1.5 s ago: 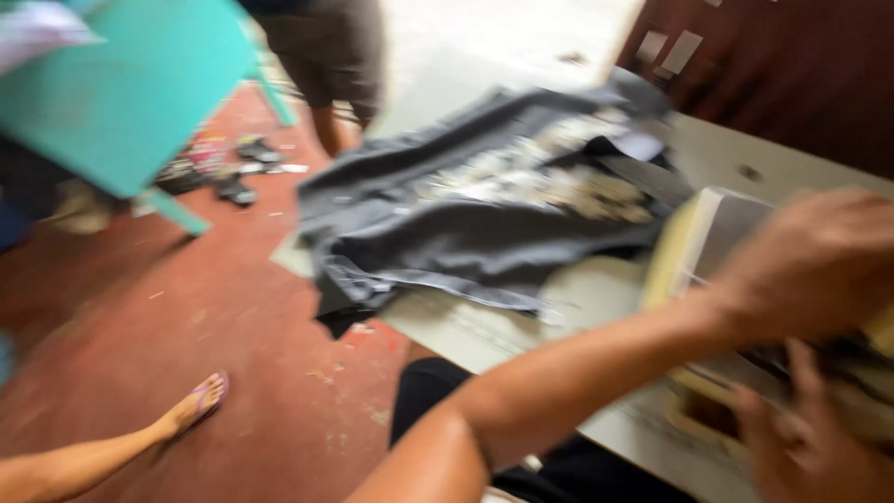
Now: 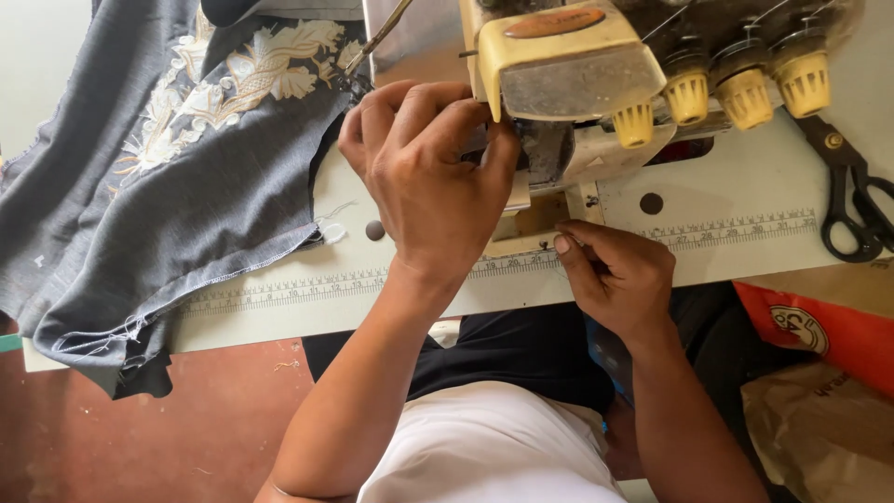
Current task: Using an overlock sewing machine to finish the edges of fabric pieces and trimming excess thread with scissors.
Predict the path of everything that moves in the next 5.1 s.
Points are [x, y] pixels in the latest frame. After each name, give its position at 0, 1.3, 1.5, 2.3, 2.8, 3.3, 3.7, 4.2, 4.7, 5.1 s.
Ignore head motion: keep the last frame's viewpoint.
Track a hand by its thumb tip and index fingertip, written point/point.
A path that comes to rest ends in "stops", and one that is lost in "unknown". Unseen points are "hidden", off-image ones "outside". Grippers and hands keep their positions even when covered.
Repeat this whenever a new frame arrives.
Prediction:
white sewing thread: hidden [443, 99] [444, 98] [448, 100] [538, 171] [507, 177] [493, 151] [497, 135] [507, 124] [500, 107]
left hand: [492, 117]/[496, 125] [459, 122]/[480, 139] [449, 132]/[473, 141] [455, 131]/[480, 145] [499, 175]/[504, 186] [527, 335]/[500, 349] [486, 365]/[462, 381] [472, 358]/[442, 376] [429, 240]/[443, 206] [484, 118]/[490, 118]
right hand: [560, 243]/[562, 224] [555, 234]/[554, 221] [554, 233]/[553, 221] [554, 233]/[552, 222] [571, 227]/[568, 217] [501, 185]/[511, 155] [491, 168]/[496, 133] [518, 160]/[502, 127] [533, 181]/[505, 143] [506, 164]/[492, 175]

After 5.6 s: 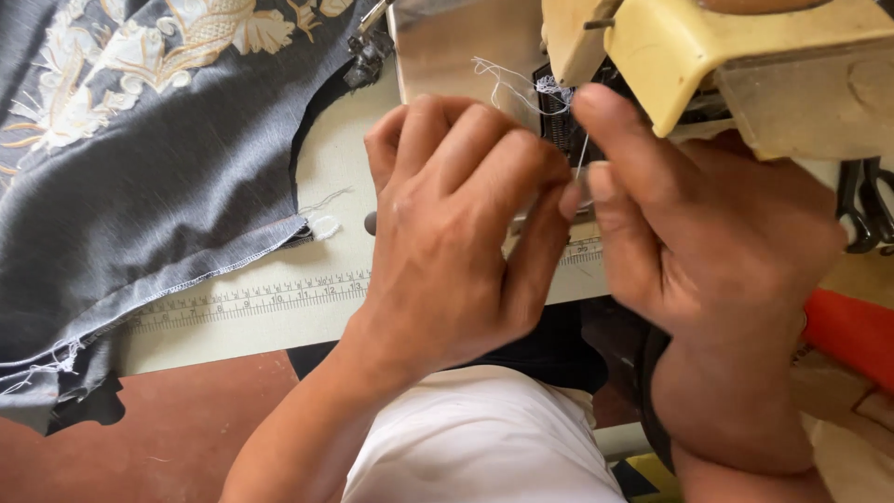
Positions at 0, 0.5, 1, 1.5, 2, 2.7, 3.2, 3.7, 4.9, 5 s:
white sewing thread: [583, 154] [552, 103] [560, 157] [551, 97] [555, 90] [547, 97] [567, 95] [558, 97] [632, 311] [588, 171]
left hand: [568, 181]/[550, 193] [529, 64]/[490, 110] [507, 137]/[486, 177] [532, 76]/[483, 107] [530, 89]/[508, 110] [515, 87]/[493, 114] [505, 128]/[517, 144] [550, 157]/[563, 164] [611, 241]/[611, 262] [617, 244]/[615, 268]
right hand: [613, 158]/[600, 99] [622, 93]/[650, 97] [584, 163]/[613, 133] [627, 71]/[641, 104] [625, 69]/[644, 106] [625, 69]/[643, 102] [624, 68]/[640, 103] [623, 70]/[648, 92] [691, 372]/[684, 370] [714, 371]/[685, 350]

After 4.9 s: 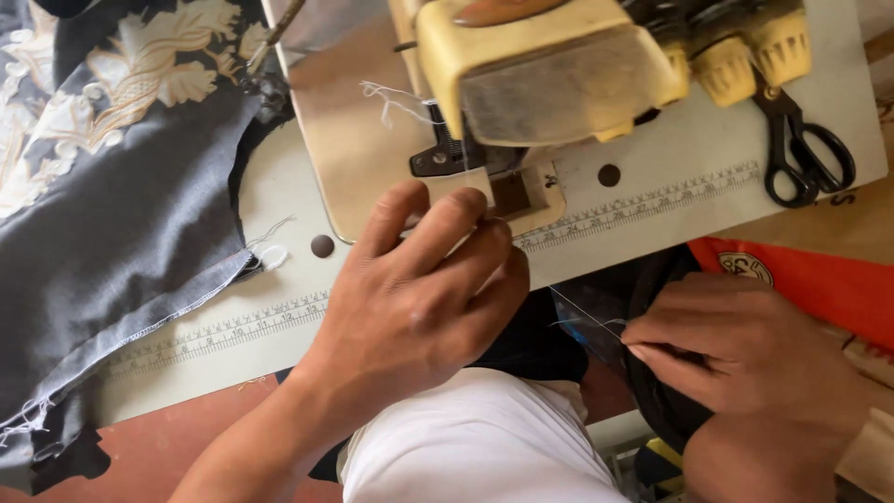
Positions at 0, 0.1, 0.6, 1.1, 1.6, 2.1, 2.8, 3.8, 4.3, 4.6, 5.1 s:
black scissors: [793, 140] [793, 140] [762, 89] [676, 277] [579, 291] [587, 260] [588, 244] [651, 223] [654, 222] stops
white sewing thread: [559, 296] [468, 172] [440, 156] [483, 168] [475, 173] [463, 194] [454, 198] [412, 102] [378, 127] [349, 132] [308, 139]
left hand: [501, 234]/[507, 254] [507, 236]/[509, 258] [457, 214]/[448, 232] [528, 253]/[528, 267] [500, 258]/[505, 265] [475, 263]/[466, 289] [470, 247]/[457, 278] [434, 105]/[417, 95] [294, 131]/[285, 145] unknown
right hand: [639, 348]/[632, 347] [666, 345]/[639, 328] [754, 84]/[757, 31] [659, 280]/[659, 259] [551, 294]/[557, 273] [584, 264]/[582, 260] [589, 250]/[585, 246] [645, 185]/[634, 192] [648, 182]/[635, 192] [647, 178]/[637, 191] [651, 188]/[637, 196]

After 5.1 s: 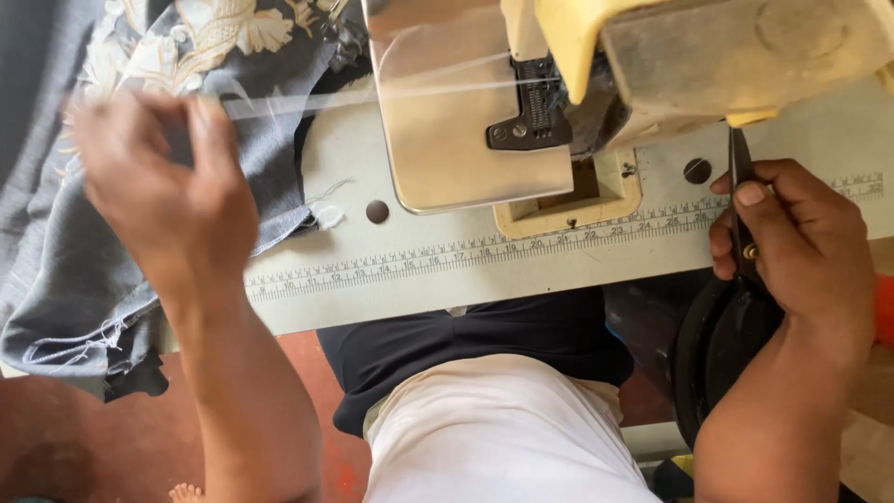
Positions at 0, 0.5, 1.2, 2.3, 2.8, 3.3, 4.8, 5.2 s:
black scissors: [745, 231] [624, 296] [539, 261] [538, 261] [537, 263] [597, 278] hidden hidden
white sewing thread: [377, 95] [509, 165] [528, 131] [532, 117] [535, 119] [561, 135] hidden [580, 174]
left hand: [204, 103]/[198, 123] [432, 318]/[424, 327] [438, 178]/[451, 168] [535, 74]/[509, 103] [536, 72]/[508, 105] [563, 77]/[507, 113] unknown
right hand: [742, 186]/[723, 193] [544, 277]/[581, 220] [497, 235]/[515, 174] [502, 240]/[514, 175] [504, 244]/[511, 176] [562, 254]/[566, 187] unknown

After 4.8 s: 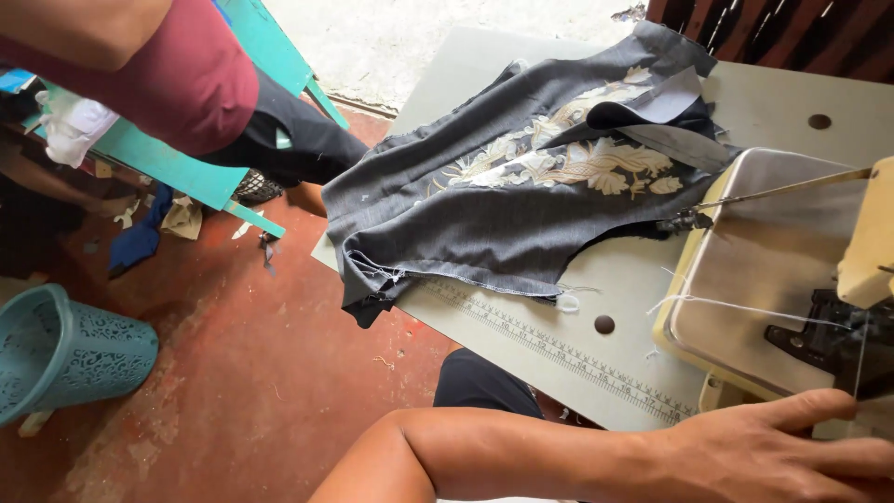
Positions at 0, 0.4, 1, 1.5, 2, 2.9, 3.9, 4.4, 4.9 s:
white sewing thread: hidden [833, 408] [892, 385] [888, 416] [820, 374] [848, 309] [849, 304] stops

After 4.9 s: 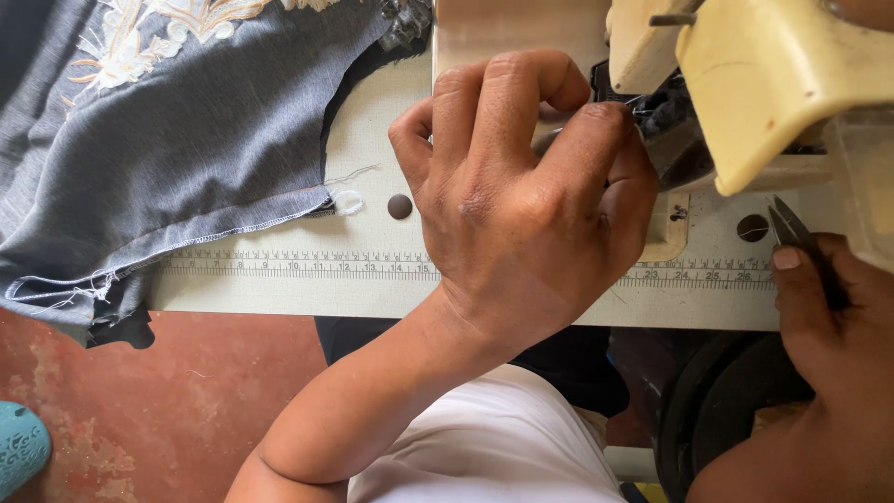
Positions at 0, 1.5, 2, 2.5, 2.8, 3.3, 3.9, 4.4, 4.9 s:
black scissors: [813, 258] hidden hidden hidden [813, 252] [811, 246] stops
white sewing thread: [636, 103] [647, 102] [650, 99] [641, 108] [550, 172] [624, 118] [634, 112] [572, 146] [520, 151]
left hand: [597, 126]/[595, 160] [596, 119]/[611, 155] [605, 110]/[614, 145] [609, 113]/[603, 139] [563, 173]/[554, 140] [606, 127]/[618, 117] [617, 125]/[606, 125] [519, 144]/[519, 136] [440, 132]/[432, 126]

